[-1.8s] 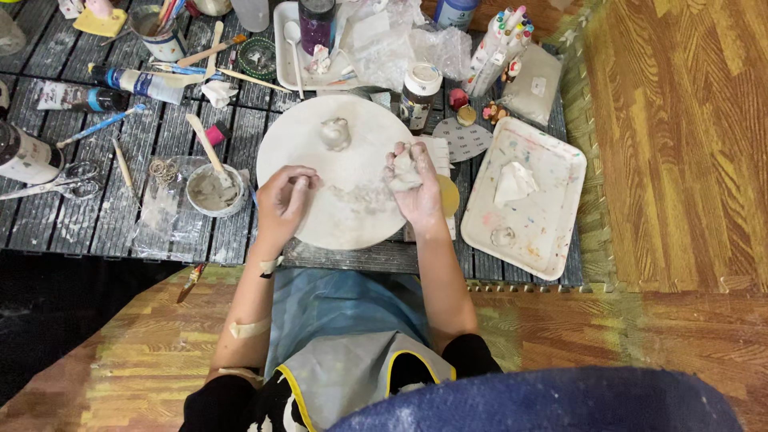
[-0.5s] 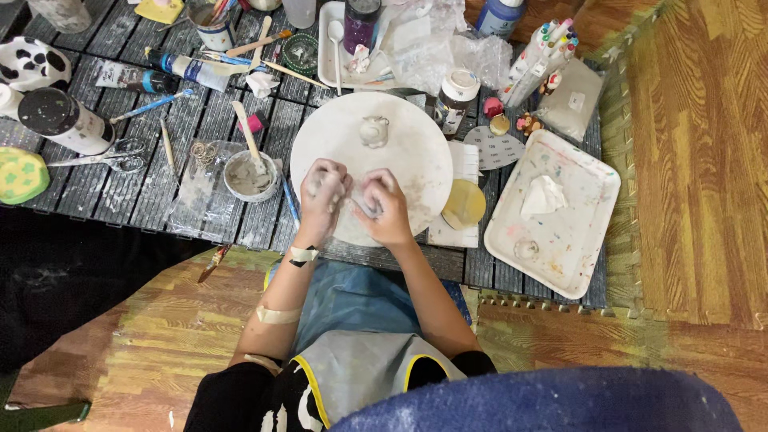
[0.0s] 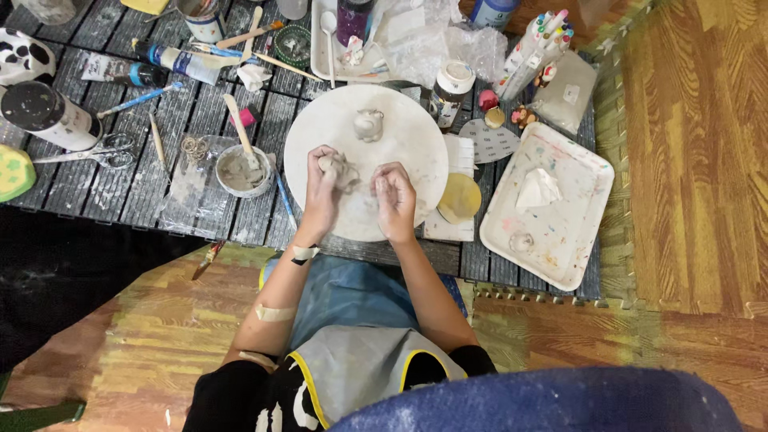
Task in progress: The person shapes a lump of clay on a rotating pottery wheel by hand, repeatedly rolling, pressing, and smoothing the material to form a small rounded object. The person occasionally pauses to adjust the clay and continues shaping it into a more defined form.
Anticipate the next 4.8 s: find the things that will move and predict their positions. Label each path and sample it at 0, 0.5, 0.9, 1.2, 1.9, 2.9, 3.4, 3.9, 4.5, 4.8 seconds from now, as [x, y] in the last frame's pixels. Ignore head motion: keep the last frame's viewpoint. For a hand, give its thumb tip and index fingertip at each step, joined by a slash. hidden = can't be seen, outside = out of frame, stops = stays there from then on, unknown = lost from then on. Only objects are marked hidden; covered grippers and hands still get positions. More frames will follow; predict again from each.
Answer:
rough lump of grey clay: [337, 169] [358, 182] [343, 165] [359, 187] [356, 211] stops
left hand: [335, 168]/[332, 155] [366, 186]/[360, 163] [351, 174]/[342, 150] [369, 203]/[367, 169] [361, 190]/[358, 181] [357, 193]/[356, 190] [355, 190]/[357, 187] [354, 191]/[354, 190] [356, 234]/[359, 193] [366, 225]/[360, 196]
right hand: [379, 177]/[378, 183] [407, 173]/[395, 178] [395, 173]/[390, 167] [378, 177]/[382, 172] [362, 184]/[370, 179] [364, 189]/[371, 188] [365, 187]/[372, 185] [359, 189]/[366, 186] [379, 182]/[384, 179] [380, 180]/[383, 174]

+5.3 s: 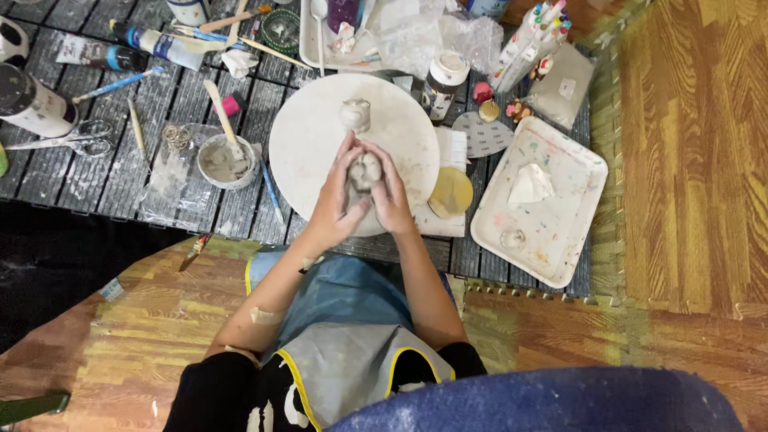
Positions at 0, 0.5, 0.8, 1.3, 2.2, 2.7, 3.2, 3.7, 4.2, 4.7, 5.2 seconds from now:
rough lump of grey clay: [365, 172] [373, 182] [359, 161] [365, 174] [402, 166] [369, 164] [361, 180] [352, 168] [358, 179] [354, 172] [388, 170]
left hand: [363, 197]/[357, 151] [373, 202]/[362, 159] [355, 178]/[347, 148] [367, 194]/[355, 154] [346, 176]/[350, 168] [351, 184]/[349, 159] [360, 194]/[355, 154] [347, 181]/[335, 163] [360, 196]/[354, 165] [360, 196]/[341, 162] [369, 203]/[353, 166]
right hand: [373, 181]/[368, 144] [384, 173]/[376, 170] [360, 186]/[379, 133] [376, 182]/[369, 156] [385, 175]/[396, 147] [362, 179]/[378, 144] [371, 190]/[362, 161] [352, 185]/[362, 148] [368, 184]/[365, 161] [342, 191]/[360, 141] [372, 179]/[387, 153]

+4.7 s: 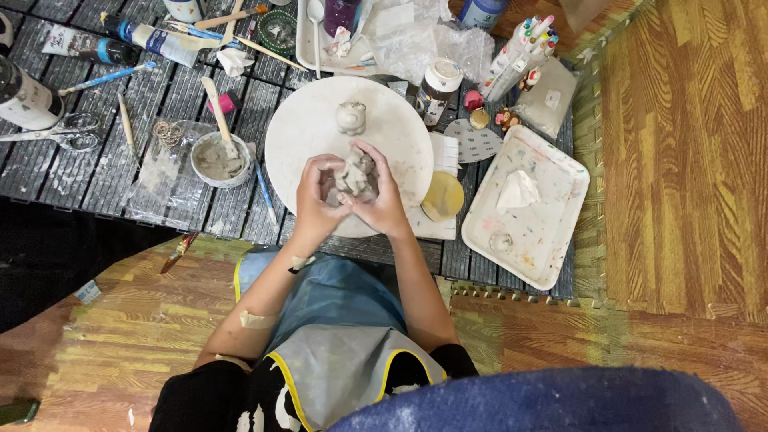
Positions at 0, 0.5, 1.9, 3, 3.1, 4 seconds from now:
rough lump of grey clay: [355, 175] [387, 174] [362, 179] [358, 169] [360, 169] [375, 167]
left hand: [360, 199]/[342, 165] [369, 207]/[355, 169] [364, 196]/[352, 170] [357, 186]/[348, 151] [360, 189]/[348, 154] [345, 181]/[356, 164]
right hand: [342, 194]/[361, 145] [371, 183]/[386, 158] [375, 174]/[370, 157] [371, 180]/[380, 161] [374, 180]/[382, 166] [364, 186]/[386, 140]

